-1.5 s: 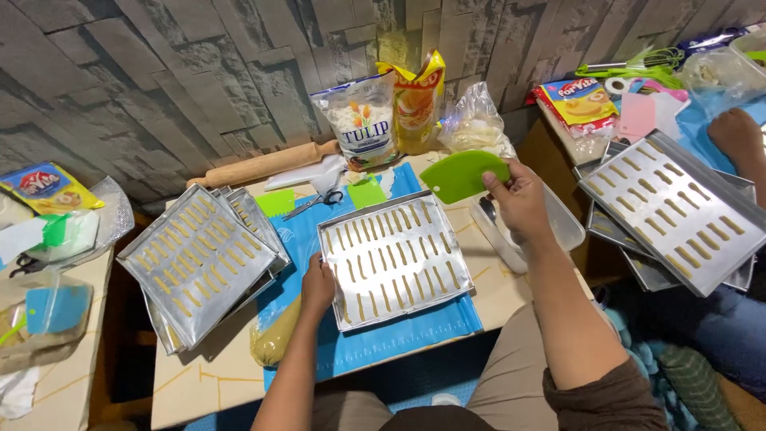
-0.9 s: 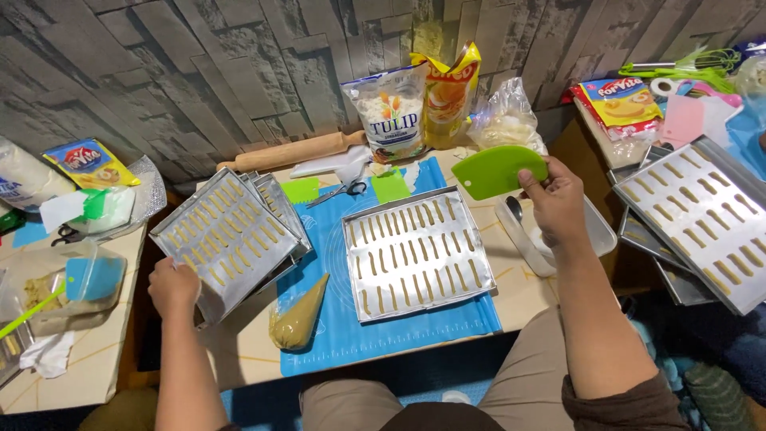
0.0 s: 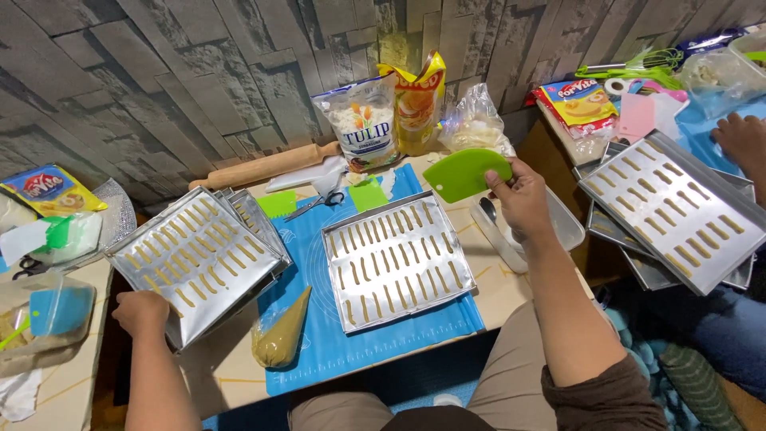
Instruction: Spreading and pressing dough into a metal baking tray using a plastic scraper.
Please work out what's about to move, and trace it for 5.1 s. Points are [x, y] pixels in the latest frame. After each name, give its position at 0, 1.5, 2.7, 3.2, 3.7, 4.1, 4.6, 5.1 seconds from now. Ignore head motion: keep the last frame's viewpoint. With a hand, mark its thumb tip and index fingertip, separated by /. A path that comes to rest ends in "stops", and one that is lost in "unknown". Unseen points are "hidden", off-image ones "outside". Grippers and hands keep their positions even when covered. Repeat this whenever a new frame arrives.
green plastic dough scraper: [466, 174] [474, 168] [413, 247] [414, 240] [406, 241] [393, 253] [378, 245] [365, 251]
metal baking tray with dough strips: [195, 262] [393, 262] stops
left hand: [147, 298]/[129, 301] [337, 262]/[334, 255] [341, 267]/[337, 275] [339, 267]/[338, 273] stops
right hand: [486, 172]/[486, 161] [496, 165]/[497, 155] [422, 240]/[418, 237] [422, 229]/[413, 221] [414, 231]/[407, 225] [401, 241]/[394, 234] [390, 235]/[384, 231] [374, 240]/[367, 233]

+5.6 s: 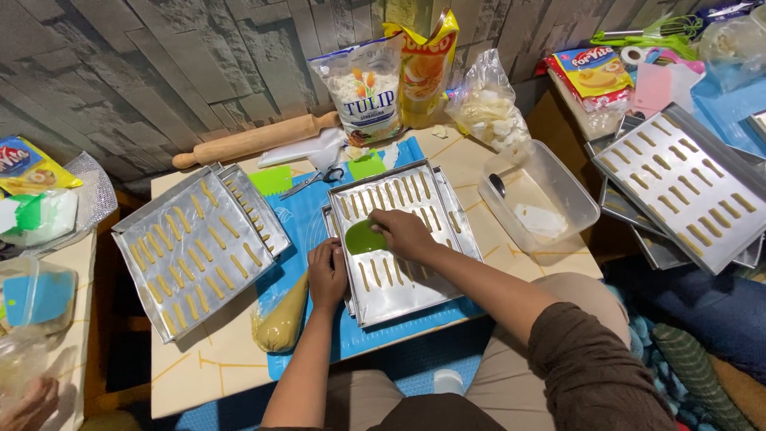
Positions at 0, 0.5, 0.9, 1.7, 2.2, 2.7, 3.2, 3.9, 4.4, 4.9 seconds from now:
green plastic dough scraper: [365, 237] [375, 258] [373, 263] [399, 258] [420, 249] [435, 246] [434, 247] [437, 266] [413, 273] [406, 274]
right hand: [373, 228]/[369, 220] [392, 253]/[381, 250] [385, 256]/[373, 249] [415, 251]/[403, 248] [437, 242]/[424, 236] [453, 239]/[439, 232] [451, 242]/[436, 236] [448, 254]/[440, 252] [426, 263]/[424, 263] [423, 269]/[413, 265]

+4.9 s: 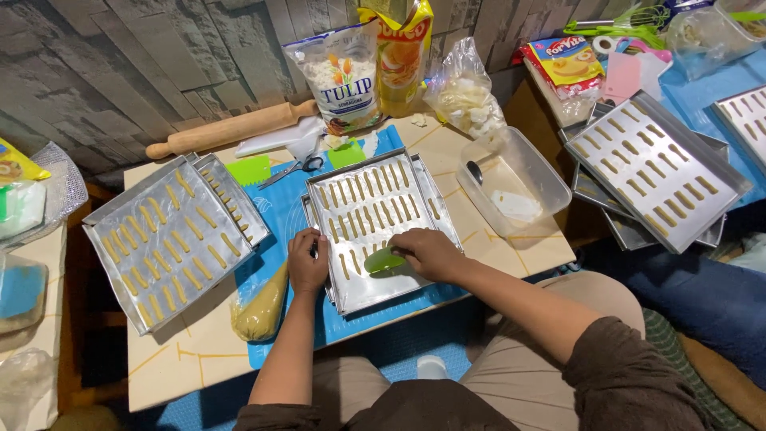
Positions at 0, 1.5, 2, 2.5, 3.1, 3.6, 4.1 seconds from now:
green plastic dough scraper: [384, 260] [349, 274] [346, 275] [347, 274] [393, 169] [393, 179] [388, 175]
right hand: [401, 254]/[391, 251] [366, 268]/[359, 265] [363, 270]/[355, 267] [362, 268]/[355, 266] [406, 161]/[401, 158] [405, 171]/[398, 166] [400, 166]/[395, 163]

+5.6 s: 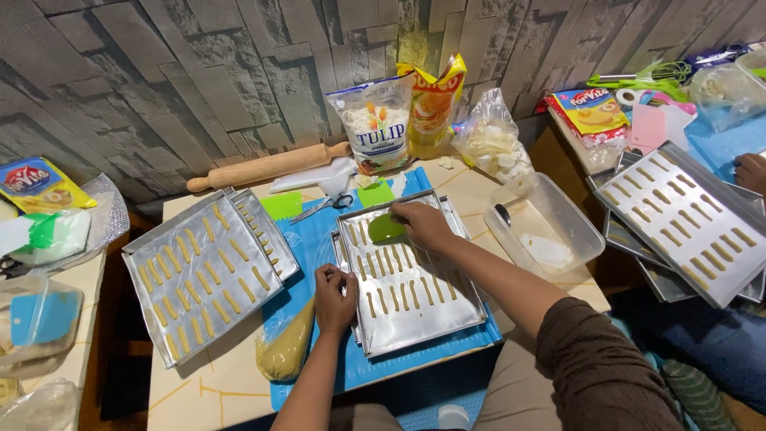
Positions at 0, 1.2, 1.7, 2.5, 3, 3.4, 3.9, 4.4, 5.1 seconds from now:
green plastic dough scraper: [387, 227] [366, 234] [364, 231] [392, 186] [414, 188] [417, 197] [418, 200] [415, 199] [401, 206]
right hand: [401, 222]/[388, 213] [384, 230]/[374, 224] [380, 224]/[371, 219] [410, 186]/[404, 180] [435, 184]/[425, 179] [433, 191]/[422, 187] [438, 195]/[425, 190] [435, 192]/[420, 188] [419, 201]/[404, 194]

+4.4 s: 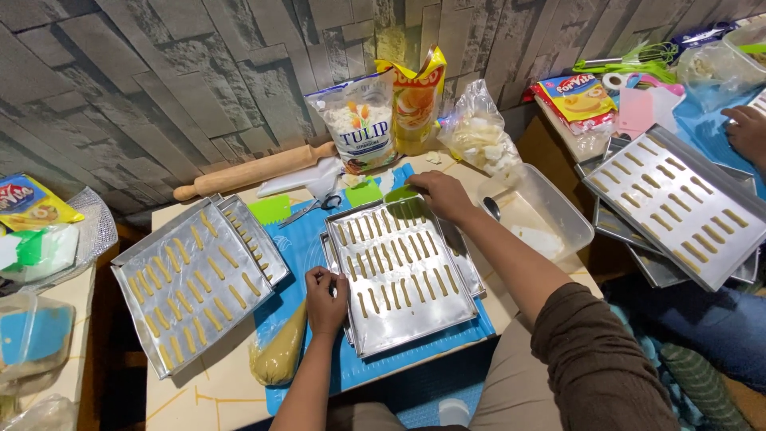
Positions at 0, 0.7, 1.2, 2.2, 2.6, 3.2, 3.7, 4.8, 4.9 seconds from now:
green plastic dough scraper: [402, 196] [388, 204] [376, 208] [368, 214] [361, 223] [356, 228] [349, 229] [438, 149] [458, 153]
right hand: [422, 188]/[407, 185] [406, 198]/[390, 192] [395, 203]/[380, 198] [388, 205]/[371, 203] [377, 210]/[363, 209] [372, 215]/[356, 213] [363, 217]/[348, 215] [463, 150]/[458, 140] [482, 156]/[480, 148]

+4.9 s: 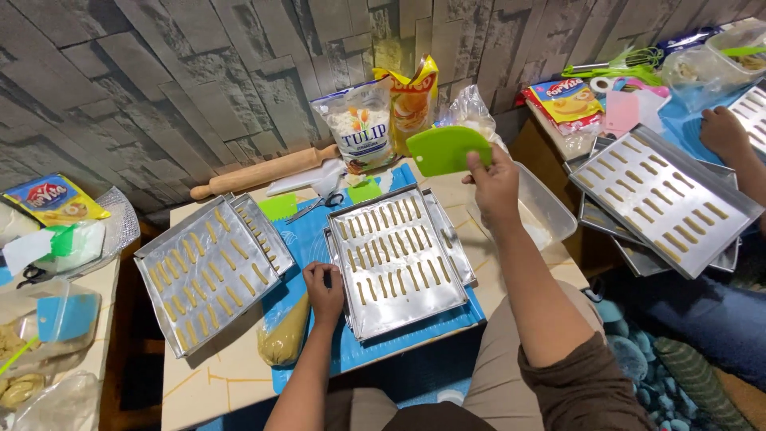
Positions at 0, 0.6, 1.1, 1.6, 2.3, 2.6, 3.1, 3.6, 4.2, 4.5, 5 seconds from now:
green plastic dough scraper: [448, 150] [449, 175] [440, 180] [444, 179] [444, 178] [442, 177] [445, 175] [455, 167] [482, 149] [483, 147] [492, 139]
metal baking tray with dough strips: [207, 274] [207, 274] [207, 274] [207, 274] [208, 272] [210, 274] [201, 268] [243, 254] [372, 296] [382, 271] [402, 240]
left hand: [334, 267]/[334, 272] [386, 422]/[416, 425] unknown
right hand: [470, 152]/[467, 144] [467, 170]/[465, 163] [459, 174]/[456, 169] [461, 173]/[458, 167] [462, 170]/[460, 165] [460, 170]/[458, 165] [462, 167]/[459, 163] [474, 163]/[472, 160] [504, 147]/[504, 142] [505, 143]/[505, 138] [516, 137]/[515, 130]

